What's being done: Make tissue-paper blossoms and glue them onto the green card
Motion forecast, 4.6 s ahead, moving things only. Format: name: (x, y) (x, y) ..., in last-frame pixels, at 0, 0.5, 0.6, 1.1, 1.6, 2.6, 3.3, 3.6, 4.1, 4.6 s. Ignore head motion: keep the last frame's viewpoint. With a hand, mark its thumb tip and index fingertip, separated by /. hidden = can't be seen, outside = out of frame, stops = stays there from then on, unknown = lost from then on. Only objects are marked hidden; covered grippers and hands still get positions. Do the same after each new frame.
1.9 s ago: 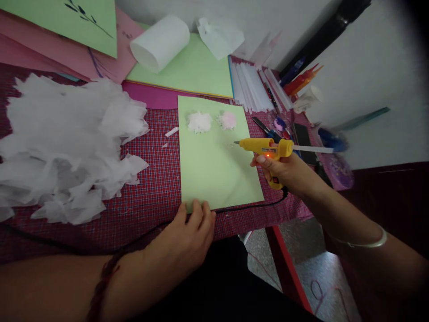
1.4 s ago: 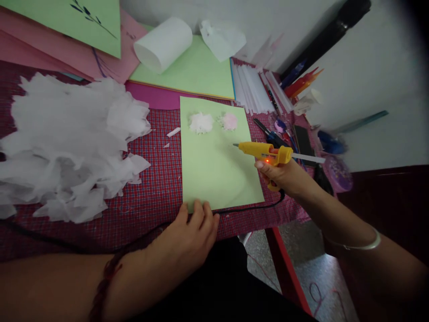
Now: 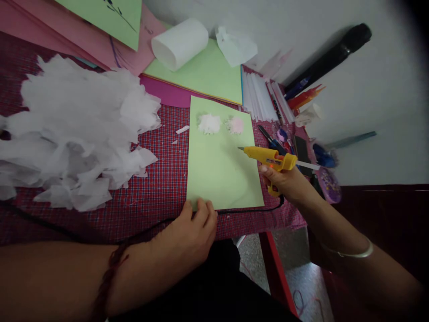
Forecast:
left hand: (204, 232)/(213, 216) (210, 234)/(231, 218) (209, 233)/(226, 216) (211, 233)/(215, 216) (212, 233)/(215, 216) (212, 233)/(212, 217) (213, 233)/(213, 217) (214, 235)/(221, 218) (214, 233)/(217, 217) (213, 234)/(217, 218)
right hand: (258, 166)/(263, 171) (266, 161)/(265, 172) (261, 162)/(265, 170) (265, 165)/(260, 171) (256, 168)/(262, 173) (259, 167)/(262, 170) (257, 167)/(265, 176) (262, 166)/(258, 176) (257, 168)/(264, 177) (263, 166)/(261, 176)

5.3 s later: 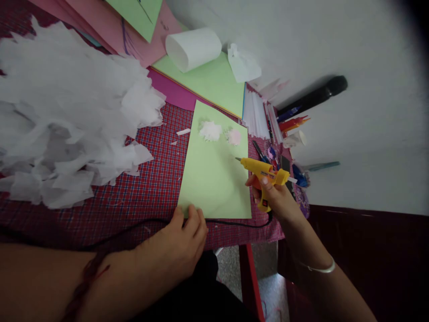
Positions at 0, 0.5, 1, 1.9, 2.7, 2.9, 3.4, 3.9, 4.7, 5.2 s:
yellow hot glue gun: (266, 173) (262, 173) (265, 176) (268, 178) (253, 181) (251, 187) (244, 187) (244, 182) stops
left hand: (199, 243)/(205, 227) (199, 244)/(205, 226) (200, 242)/(206, 227) (232, 191)/(231, 183) (270, 200)/(266, 188) (259, 207)/(266, 195) (243, 206)/(257, 186) (248, 200)/(256, 184) (250, 196)/(259, 184) (250, 195)/(260, 183)
right hand: (260, 178)/(249, 186) (253, 177)/(254, 187) (250, 184)/(252, 190) (256, 188)/(250, 185) (241, 192)/(239, 186) (240, 200)/(240, 192) (236, 200)/(233, 190) (236, 194)/(233, 187) (240, 196)/(236, 187) (240, 197)/(236, 188)

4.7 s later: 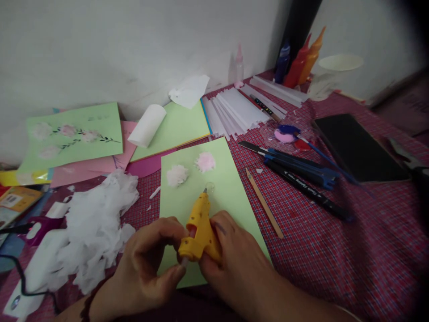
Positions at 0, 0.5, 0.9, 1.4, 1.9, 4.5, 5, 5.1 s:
yellow hot glue gun: (200, 231) (199, 231) (199, 232) (203, 231) (207, 227) hidden (22, 301) (22, 301)
wooden pencil: (265, 203) (265, 203) (265, 203) (265, 203) (265, 203) (265, 203) (264, 190) (263, 187)
left hand: (185, 263)/(189, 241) (187, 260)/(190, 239) (188, 256)/(191, 238) (193, 254)/(193, 239) (168, 269)/(174, 259) unknown
right hand: (210, 249)/(204, 237) (213, 249)/(207, 237) (213, 250)/(206, 238) (213, 248)/(208, 238) (212, 263)/(202, 241) (257, 202)/(256, 195) unknown

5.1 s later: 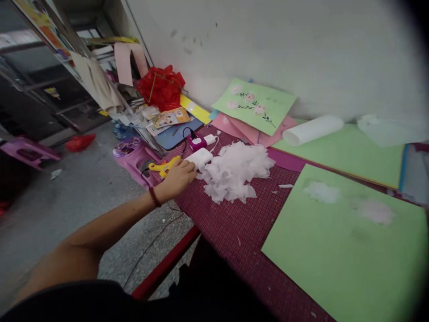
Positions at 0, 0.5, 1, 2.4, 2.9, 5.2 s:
small white tissue piece: hidden (367, 207) (368, 223) (374, 231) (376, 230) (367, 228)
left hand: (194, 177)/(192, 179) (351, 205)/(341, 211) (359, 220)/(345, 221) (364, 224)/(357, 229) (357, 220)/(353, 227) (255, 180)/(254, 183)

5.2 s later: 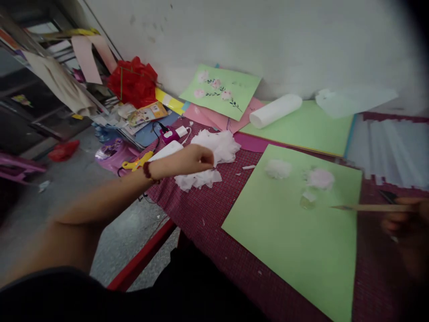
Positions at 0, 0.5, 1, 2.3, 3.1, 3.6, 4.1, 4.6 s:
wooden pencil: hidden (419, 210) (417, 209) (424, 211) outside (419, 212) (395, 206) (392, 205)
small white tissue piece: hidden hidden (302, 175) (310, 187) (343, 205) (330, 208) (325, 207) (320, 205)
left hand: (212, 166)/(213, 169) (219, 176)/(217, 178) (292, 180)/(290, 176) (299, 189)/(303, 189) (331, 198)/(338, 199) (320, 192)/(333, 197) (328, 197)/(329, 201) (323, 194)/(318, 200)

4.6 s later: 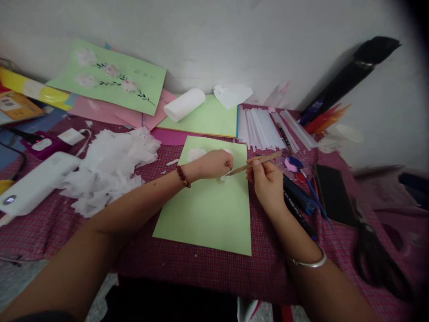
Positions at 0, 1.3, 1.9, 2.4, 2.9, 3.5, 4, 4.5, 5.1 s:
wooden pencil: (255, 164) (254, 164) (252, 164) (249, 165) (246, 169) (268, 164) hidden hidden (252, 149)
small white tissue piece: hidden hidden hidden hidden hidden hidden (136, 183) (142, 182) (216, 172)
left hand: (227, 169)/(224, 175) (162, 202)/(163, 206) (176, 215)/(177, 219) (178, 213)/(179, 218) (166, 216)/(166, 221) (146, 227)/(152, 232) (135, 187)/(135, 190) (139, 178)/(137, 181) (210, 177)/(207, 181)
right hand: (254, 160)/(248, 163) (257, 158)/(252, 163) (255, 159)/(250, 163) (251, 158)/(246, 163) (250, 166)/(242, 169) (262, 160)/(260, 165) unknown

